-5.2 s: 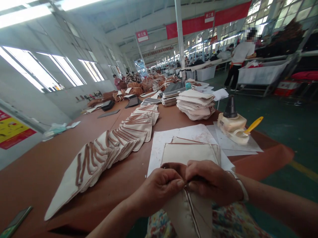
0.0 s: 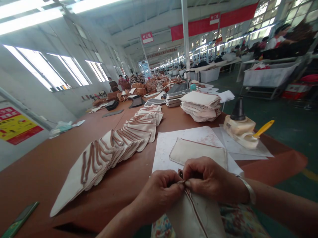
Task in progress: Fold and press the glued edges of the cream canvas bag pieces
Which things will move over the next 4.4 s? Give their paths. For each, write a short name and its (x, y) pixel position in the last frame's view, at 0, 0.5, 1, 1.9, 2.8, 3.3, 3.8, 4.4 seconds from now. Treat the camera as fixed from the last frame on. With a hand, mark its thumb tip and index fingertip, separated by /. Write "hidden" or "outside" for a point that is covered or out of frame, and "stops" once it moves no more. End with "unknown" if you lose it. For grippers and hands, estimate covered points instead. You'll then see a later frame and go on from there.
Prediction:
cream canvas bag piece with brown trim: (194, 212) (195, 216) (197, 214) (212, 208) (181, 201) (200, 205) (203, 202) (206, 203)
left hand: (185, 188)/(181, 195) (190, 187)/(184, 196) (194, 192)/(187, 201) (187, 211)/(187, 211) (165, 184)/(164, 182) (198, 191)/(191, 186) (201, 178)/(199, 182) (191, 176)/(193, 181)
right hand: (189, 186)/(188, 187) (198, 192)/(195, 198) (195, 190)/(202, 196) (206, 169)/(212, 177) (190, 176)/(195, 174) (197, 180)/(200, 183) (198, 171)/(202, 176) (202, 178)/(201, 180)

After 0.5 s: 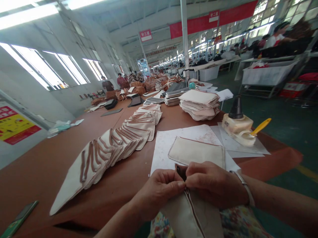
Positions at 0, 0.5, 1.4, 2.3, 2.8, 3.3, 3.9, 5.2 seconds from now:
cream canvas bag piece with brown trim: (193, 212) (199, 210) (210, 210) (176, 198) (198, 194) (204, 187) (205, 189) (205, 195)
left hand: (187, 184)/(181, 192) (191, 189)/(184, 197) (184, 207)/(184, 206) (162, 181)/(162, 180) (194, 187)/(188, 183) (198, 175)/(196, 179) (189, 173)/(190, 178) (195, 180)/(195, 186)
right hand: (194, 188)/(192, 195) (192, 186)/(199, 192) (202, 166)/(208, 174) (188, 173)/(192, 171) (194, 177)/(197, 180) (195, 168)/(199, 173) (199, 175)/(198, 176) (201, 178)/(202, 181)

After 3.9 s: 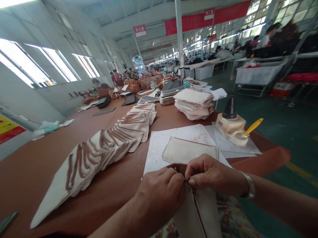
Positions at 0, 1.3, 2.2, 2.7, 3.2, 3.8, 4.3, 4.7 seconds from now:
cream canvas bag piece with brown trim: (196, 208) (197, 213) (200, 217) (200, 217) (174, 161) (193, 95) stops
cream canvas bag piece with brown trim: (190, 151) (190, 151) (190, 151) (190, 151) (190, 151) (189, 152) (191, 159) (194, 167)
left hand: (180, 183)/(182, 188) (187, 190)/(187, 197) (196, 197)/(188, 203) (188, 184)/(188, 203) (154, 155)/(153, 145) (185, 163)/(187, 157) (198, 147)/(198, 144) (181, 140)/(182, 141)
right hand: (190, 186)/(190, 187) (193, 188)/(194, 192) (198, 190)/(210, 201) (200, 196)/(204, 200) (175, 141)/(175, 143) (206, 146)/(206, 140) (203, 146)/(203, 148) (196, 137)/(184, 136)

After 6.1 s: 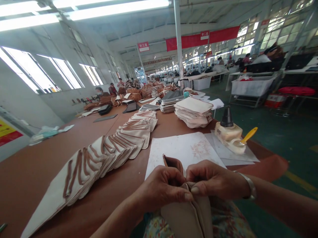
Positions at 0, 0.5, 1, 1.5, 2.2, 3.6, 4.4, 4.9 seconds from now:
cream canvas bag piece with brown trim: (188, 208) (188, 211) (194, 212) (191, 218) (193, 218) (183, 220) (198, 213) (201, 214)
left hand: (194, 200)/(186, 192) (188, 190)/(187, 194) (180, 190)/(185, 197) (190, 187)/(185, 200) (192, 194)/(185, 201) (186, 202)/(176, 201) (196, 194)/(186, 197) (186, 193)/(190, 198)
right hand: (193, 195)/(196, 192) (194, 197)/(192, 188) (190, 190)/(189, 191) (198, 198)/(191, 199) (196, 193)/(201, 199) (174, 198)/(167, 179) (190, 183)/(197, 193) (191, 189)/(194, 189)

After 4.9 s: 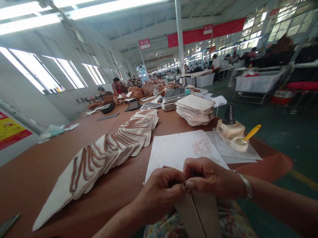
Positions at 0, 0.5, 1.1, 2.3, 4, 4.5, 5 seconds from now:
cream canvas bag piece with brown trim: (197, 210) (199, 209) (197, 215) (197, 200) hidden hidden hidden
stack of cream canvas bag pieces: (195, 112) (195, 112) (195, 112) (195, 112) hidden (191, 108) (190, 107)
left hand: (183, 190)/(187, 195) (179, 186)/(185, 189) (189, 175)/(188, 195) (186, 173)/(185, 189) (181, 118)/(183, 119) (187, 115)/(185, 115) (186, 114)/(185, 115)
right hand: (187, 186)/(191, 186) (192, 184)/(191, 185) (197, 190)/(196, 195) (192, 173)/(197, 178) unknown

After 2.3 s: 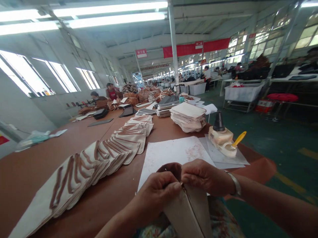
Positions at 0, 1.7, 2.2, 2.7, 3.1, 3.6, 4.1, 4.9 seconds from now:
stack of cream canvas bag pieces: (188, 120) hidden (183, 116) stops
left hand: (178, 179)/(177, 196) (175, 125)/(177, 126) (181, 122)/(179, 122) stops

